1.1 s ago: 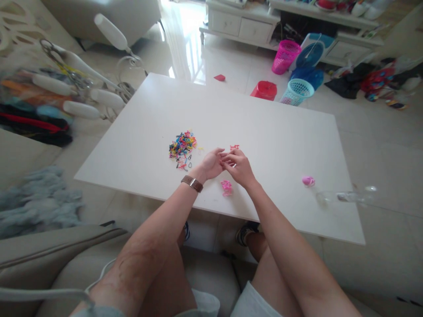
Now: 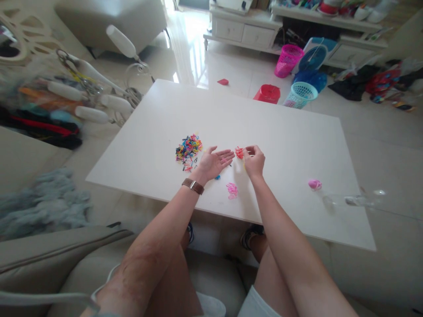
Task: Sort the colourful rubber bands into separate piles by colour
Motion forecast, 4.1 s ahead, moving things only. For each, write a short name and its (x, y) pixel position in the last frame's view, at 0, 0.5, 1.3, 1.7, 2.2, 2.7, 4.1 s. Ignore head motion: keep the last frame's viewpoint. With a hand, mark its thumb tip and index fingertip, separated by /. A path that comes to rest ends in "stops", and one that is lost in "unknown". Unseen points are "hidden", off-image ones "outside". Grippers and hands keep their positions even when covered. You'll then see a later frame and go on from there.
left hand: (219, 147)/(231, 147) (217, 138)/(238, 142) (219, 136)/(243, 145) (217, 135)/(241, 143) (210, 133)/(240, 137) stops
right hand: (244, 148)/(245, 150) (234, 158)/(233, 158) (232, 161)/(234, 162) (236, 159)/(234, 160) (234, 162)/(229, 165) (234, 164)/(231, 170) (232, 164)/(234, 168)

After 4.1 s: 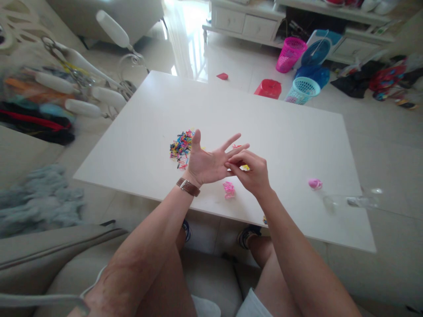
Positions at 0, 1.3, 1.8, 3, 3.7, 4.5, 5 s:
pink rubber band: hidden hidden (230, 160) (238, 156) (230, 184) stops
left hand: (203, 129)/(238, 134) (203, 129)/(239, 135) (206, 129)/(242, 136) (239, 153)/(236, 153) (224, 156)/(231, 131) (226, 158)/(234, 135) (226, 160)/(236, 134)
right hand: (229, 162)/(230, 167) (231, 162)/(225, 166) (232, 160)/(232, 164) (235, 153)/(238, 156) (234, 189)/(230, 192) (226, 185)/(228, 186) (226, 184)/(228, 185)

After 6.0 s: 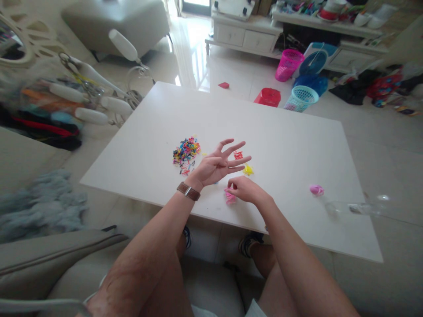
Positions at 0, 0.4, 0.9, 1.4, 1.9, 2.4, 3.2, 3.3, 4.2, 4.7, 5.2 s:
handful of mixed-colour rubber bands: hidden hidden hidden (176, 154) (178, 154) (171, 151) (174, 155) (174, 155) (221, 164) (225, 164) (227, 166)
left hand: (227, 166)/(235, 142) (228, 167)/(235, 143) (223, 160)/(227, 144) (179, 156)/(178, 151) (181, 155)/(180, 154) (172, 149)/(168, 148) (172, 147)/(170, 149) (173, 146)/(171, 147) (223, 157)/(226, 152) (227, 158)/(231, 154) (228, 161)/(231, 155)
right hand: (228, 190)/(229, 191) (228, 190)/(229, 192) (228, 190)/(229, 192) (229, 189)/(230, 191) (230, 188)/(231, 190) (230, 188)/(231, 190) (230, 188)/(231, 191) (230, 188)/(231, 191) (224, 170)/(226, 171) (227, 170)/(227, 172) (232, 165)/(233, 168)

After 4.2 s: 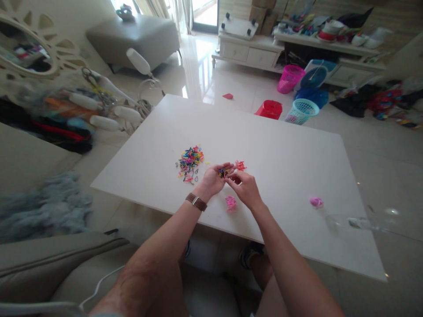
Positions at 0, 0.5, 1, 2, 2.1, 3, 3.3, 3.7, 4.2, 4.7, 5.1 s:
handful of mixed-colour rubber bands: (223, 173) (227, 173) (228, 175) (218, 170) (219, 170) (225, 174) (223, 172) (208, 166) (212, 168) (218, 169) (224, 172)
red rubber band: hidden hidden (234, 174) (240, 163) hidden hidden hidden hidden hidden hidden hidden
black rubber band: hidden hidden hidden hidden hidden hidden (233, 168) (229, 173) (227, 173) hidden hidden
left hand: (225, 167)/(228, 162) (229, 168)/(233, 164) (230, 170)/(233, 165) (220, 164)/(223, 161) (220, 164)/(223, 160) (227, 168)/(229, 165) (226, 167)/(227, 164) (210, 161)/(211, 155) (214, 163)/(216, 158) (219, 163)/(224, 161) (224, 166)/(226, 165)
right hand: (226, 179)/(227, 180) (229, 179)/(229, 181) (234, 175)/(235, 178) (240, 162)/(241, 165) (237, 161)/(236, 163) (232, 169)/(231, 169) (235, 167)/(235, 169) (231, 173)/(231, 175) (228, 173)/(226, 174) (225, 171)/(224, 170) (230, 170)/(227, 172)

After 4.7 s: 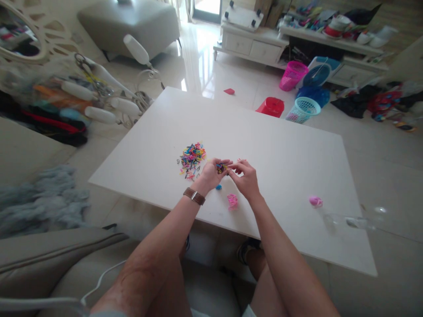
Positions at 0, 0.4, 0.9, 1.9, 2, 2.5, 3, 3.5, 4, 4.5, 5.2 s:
handful of mixed-colour rubber bands: (221, 167) (226, 170) (225, 169) (217, 166) (217, 166) (218, 167) (218, 167) (211, 163) (212, 165) (213, 165) (220, 168)
left hand: (222, 161)/(227, 159) (227, 164)/(229, 163) (229, 165)/(230, 164) (217, 161)/(219, 157) (218, 161)/(221, 157) (219, 162)/(222, 157) (219, 162)/(222, 158) (212, 159)/(213, 155) (213, 160)/(214, 155) (214, 159)/(216, 155) (223, 164)/(227, 161)
right hand: (228, 169)/(227, 169) (233, 169)/(230, 170) (225, 175)/(222, 176) (231, 173)/(230, 174) (230, 173)/(228, 174) (231, 165)/(230, 166) (240, 163)/(239, 166) (229, 172)/(228, 167) (227, 167)/(225, 165) (228, 169)/(226, 171) (224, 172)/(221, 173)

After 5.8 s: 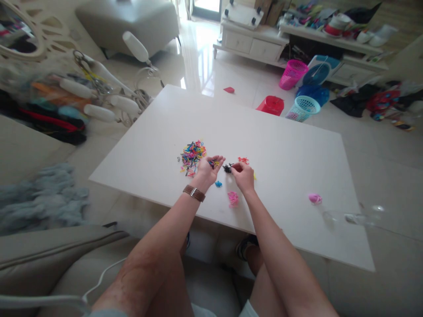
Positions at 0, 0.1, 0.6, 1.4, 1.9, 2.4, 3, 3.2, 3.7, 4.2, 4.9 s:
handful of mixed-colour rubber bands: (214, 163) (214, 163) (214, 162) (223, 165) (219, 163) (217, 163) (223, 166) (225, 165) (224, 166) (217, 164) (221, 165)
left hand: (215, 159)/(216, 154) (215, 159)/(215, 154) (215, 158)/(216, 153) (225, 161)/(230, 157) (220, 159)/(221, 154) (218, 159)/(219, 154) (224, 159)/(231, 157) (227, 159)/(234, 157) (225, 163)/(228, 155) (219, 160)/(220, 155) (222, 160)/(227, 155)
right hand: (232, 167)/(231, 168) (231, 169)/(229, 170) (230, 169)/(230, 170) (228, 168)/(226, 170) (235, 164)/(234, 165) (230, 168)/(228, 169) (226, 171)/(222, 169) (226, 171)/(223, 172) (237, 161)/(235, 161) (231, 168)/(230, 168) (226, 170)/(225, 170)

